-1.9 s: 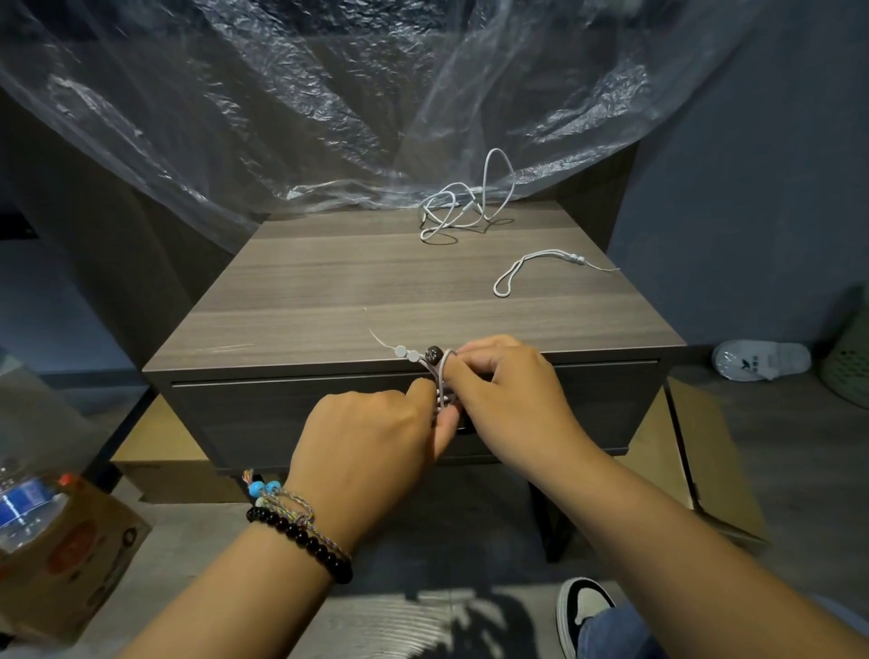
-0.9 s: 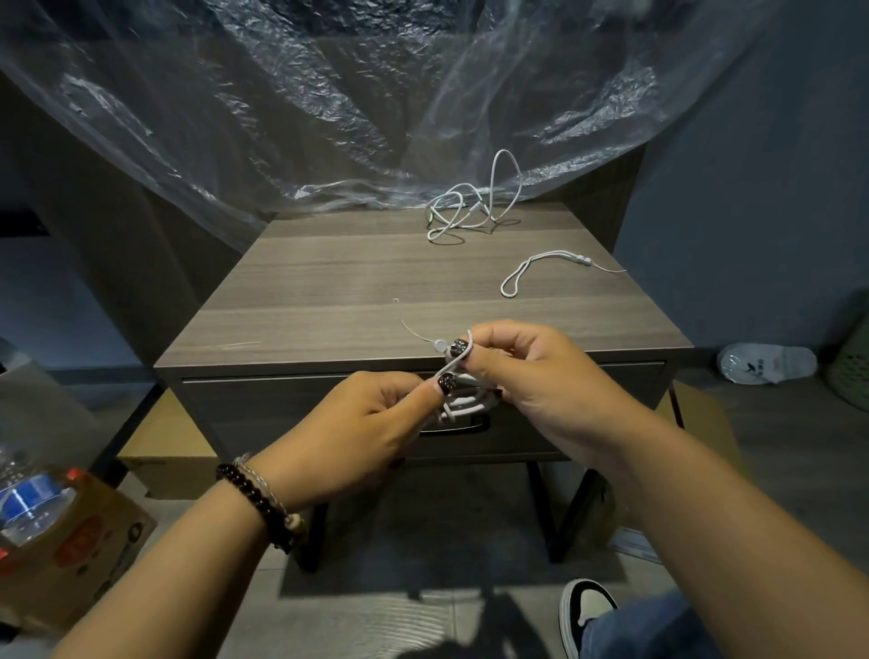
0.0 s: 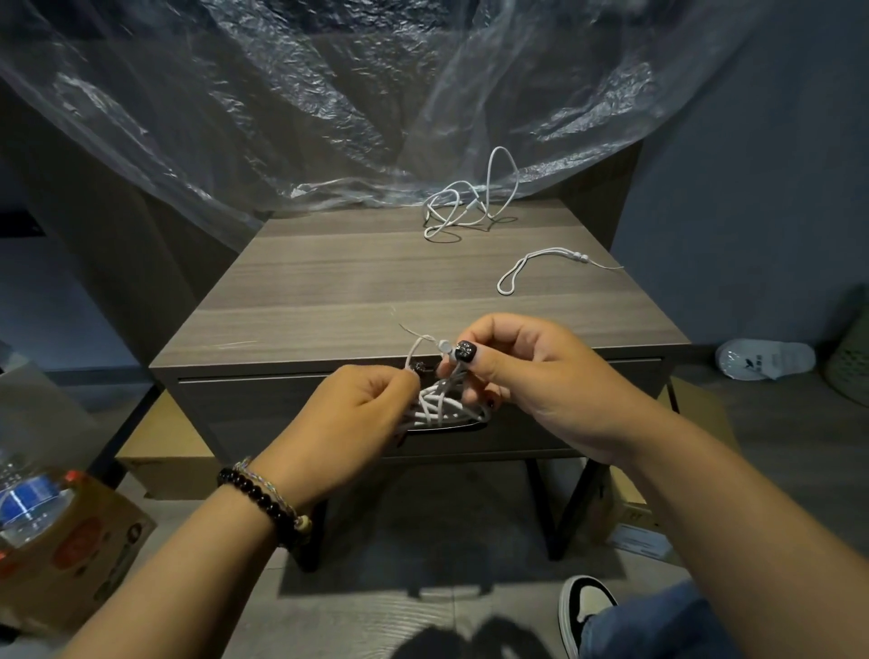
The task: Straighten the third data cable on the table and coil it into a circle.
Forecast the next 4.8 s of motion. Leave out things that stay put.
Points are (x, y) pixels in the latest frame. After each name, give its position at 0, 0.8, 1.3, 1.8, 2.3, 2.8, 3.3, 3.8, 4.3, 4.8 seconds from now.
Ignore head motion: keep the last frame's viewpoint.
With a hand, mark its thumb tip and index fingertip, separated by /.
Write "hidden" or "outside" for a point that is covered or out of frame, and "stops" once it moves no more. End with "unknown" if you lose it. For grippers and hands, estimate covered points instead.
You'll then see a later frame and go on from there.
coiled white data cable tied with a strap: (440, 405) (448, 392) (476, 411) (512, 429) (507, 405) (515, 393) (484, 353) (481, 366) (425, 326) (431, 341)
left hand: (417, 370)/(394, 415) (443, 404)/(450, 371) (462, 421)/(479, 382) (465, 439)/(479, 439) (486, 415)/(501, 374) (479, 395)/(485, 359) (458, 397)/(452, 369) (473, 413)/(450, 377) (420, 370)/(432, 319) (422, 364)/(422, 311)
right hand: (458, 352)/(447, 360) (473, 324)/(463, 330) (508, 297)/(498, 302) (513, 297)/(500, 307) (499, 313)/(487, 316) (517, 299)/(508, 303) (495, 351)/(478, 338) (480, 340)/(497, 345) (461, 338)/(455, 360) (458, 349)/(461, 370)

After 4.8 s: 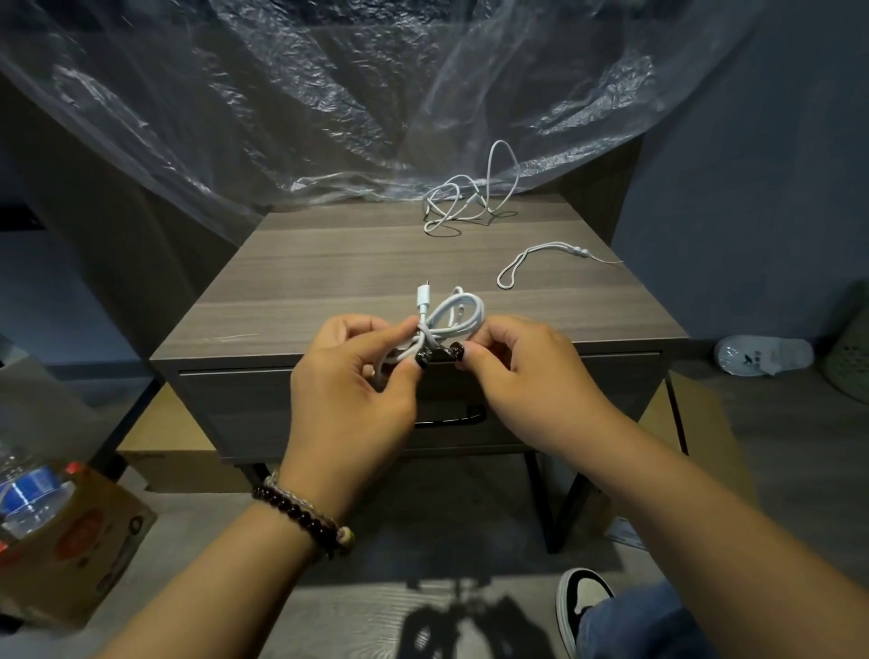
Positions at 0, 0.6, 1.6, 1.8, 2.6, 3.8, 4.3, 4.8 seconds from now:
coiled white data cable tied with a strap: (430, 333) (422, 356) (478, 406) (477, 397) (453, 365) (470, 363) (461, 364) (454, 369)
left hand: (421, 356)/(422, 303) (405, 373)/(421, 334) (451, 401)/(449, 407) (432, 393)/(431, 393) (443, 366)/(447, 348) (439, 379)/(446, 342) (427, 387)/(426, 349) (438, 384)/(415, 345)
right hand: (458, 342)/(461, 362) (467, 360)/(449, 359) (474, 367)/(473, 374) (474, 352)/(477, 364) (471, 325)/(471, 330) (468, 325)/(463, 323) (459, 347)/(459, 338) (459, 363)/(467, 352)

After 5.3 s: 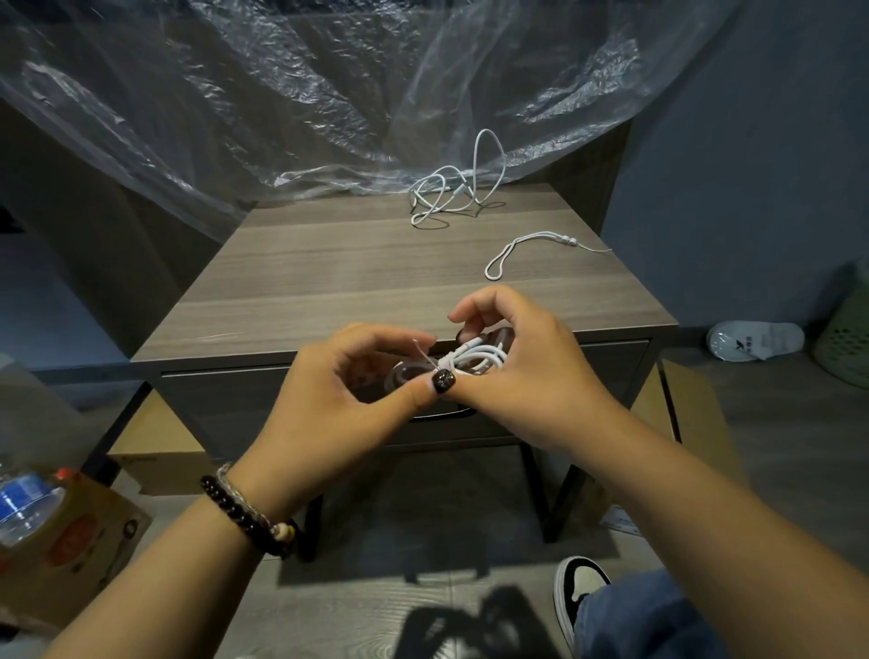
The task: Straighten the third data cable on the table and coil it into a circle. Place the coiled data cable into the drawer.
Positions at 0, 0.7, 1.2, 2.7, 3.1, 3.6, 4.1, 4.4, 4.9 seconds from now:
coiled white data cable tied with a strap: (449, 364) (432, 373) (396, 333) (469, 358) (447, 390) (430, 496) (422, 652) (387, 585) (327, 529)
wooden drawer with black handle: (414, 404) (414, 404) (414, 404) (418, 417) (414, 483) (422, 599) stops
left hand: (443, 379)/(438, 340) (413, 361)/(414, 352) (390, 333)/(411, 326) (420, 428)/(400, 427) (439, 482)/(409, 479) (373, 474)/(321, 374) (400, 557)/(422, 447) (429, 510)/(419, 434) (389, 483)/(395, 421)
right hand: (424, 381)/(447, 318) (419, 398)/(426, 345) (418, 357)/(439, 296) (474, 365)/(491, 321) (455, 375)/(473, 336) (453, 435)/(464, 392) (452, 485)/(473, 442) (434, 461)/(462, 425) (420, 450)/(403, 398)

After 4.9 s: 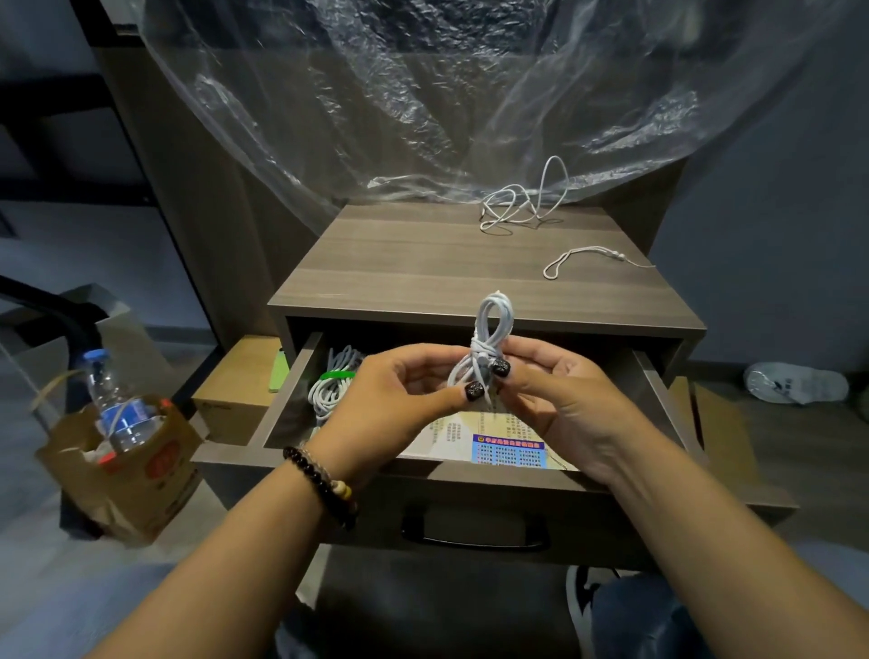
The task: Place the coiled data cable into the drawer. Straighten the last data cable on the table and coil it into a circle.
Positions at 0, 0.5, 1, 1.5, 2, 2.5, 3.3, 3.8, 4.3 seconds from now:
coiled white data cable tied with a strap: (485, 349) (512, 354) (461, 365) (405, 393) (400, 411) (395, 410) hidden hidden hidden
wooden drawer with black handle: (477, 500) (477, 500) (477, 500) (477, 500) (477, 500) (477, 500) (474, 420) (475, 370) (474, 368)
left hand: (471, 396)/(477, 356) (478, 400)/(461, 350) (392, 381)/(388, 344) (347, 377)/(350, 346) (383, 370)/(383, 378) (378, 379)/(379, 393) (441, 370)/(437, 294) (461, 331)/(444, 304) (472, 282)/(465, 253)
right hand: (498, 371)/(482, 343) (505, 379)/(487, 355) (475, 383)/(465, 372) (422, 404)/(429, 402) (407, 405)/(416, 402) (423, 384)/(440, 392) (485, 402)/(495, 335) (486, 350)/(509, 303) (505, 310)/(517, 284)

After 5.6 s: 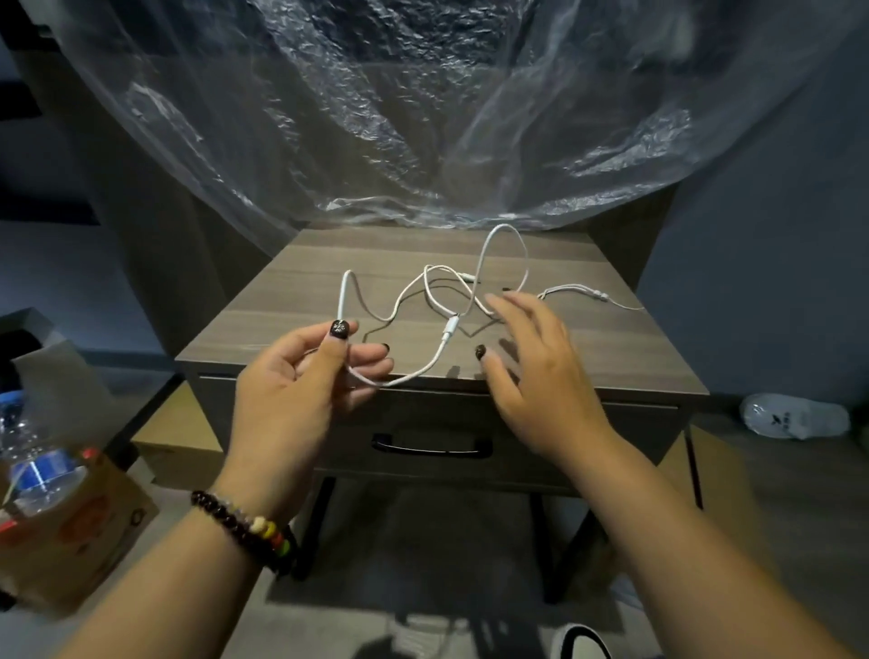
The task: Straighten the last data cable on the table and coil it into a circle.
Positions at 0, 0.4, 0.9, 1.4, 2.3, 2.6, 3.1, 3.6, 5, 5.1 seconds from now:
white data cable: (434, 292) (408, 290) (422, 288) (438, 300) (364, 327) (393, 431) (442, 460) (420, 476) (432, 488) (427, 512)
left hand: (340, 331)/(360, 323) (312, 321)/(331, 320) (305, 310)/(340, 311) (354, 306)/(382, 337) (281, 294)/(301, 305) (278, 281)/(310, 284) (353, 304)/(384, 296) (318, 310)/(351, 308) (266, 311)/(278, 327) (238, 309)/(249, 322)
right hand: (484, 349)/(484, 295) (423, 376)/(423, 374) (431, 359)/(449, 331) (469, 332)/(503, 317) (400, 329)/(385, 351) (413, 358)/(392, 407) (409, 421)/(406, 469) (410, 464)/(411, 484) (428, 489)/(406, 492) (425, 530)/(402, 525)

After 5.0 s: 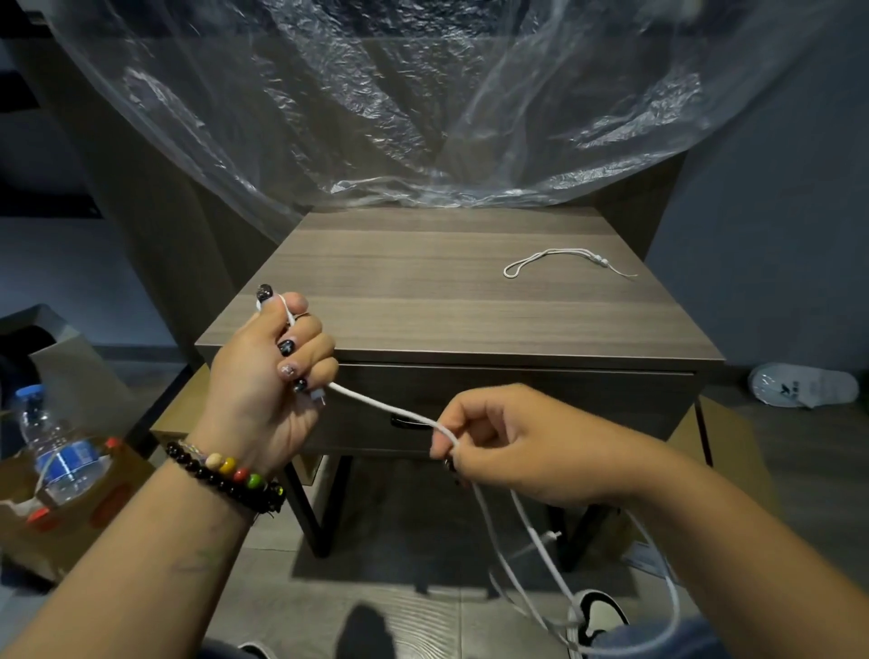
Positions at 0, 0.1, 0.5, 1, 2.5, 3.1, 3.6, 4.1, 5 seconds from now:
white data cable: (459, 455) (454, 478) (472, 402) (462, 414) (452, 357) (414, 393) (388, 392) (366, 378) (350, 413)
left hand: (286, 290)/(300, 305) (258, 290)/(270, 301) (317, 330)/(323, 345) (430, 398)/(434, 426) (350, 323)/(360, 341) (408, 346)/(417, 381) (421, 380)/(404, 394) (372, 331)/(386, 335) (359, 322)/(343, 339)
right hand: (453, 457)/(432, 461) (452, 497)/(429, 492) (475, 393)/(477, 405) (471, 381)/(470, 375) (492, 351)/(488, 364) (441, 416)/(443, 426) (421, 436)/(436, 448) (412, 435)/(386, 419) (389, 463)/(370, 487)

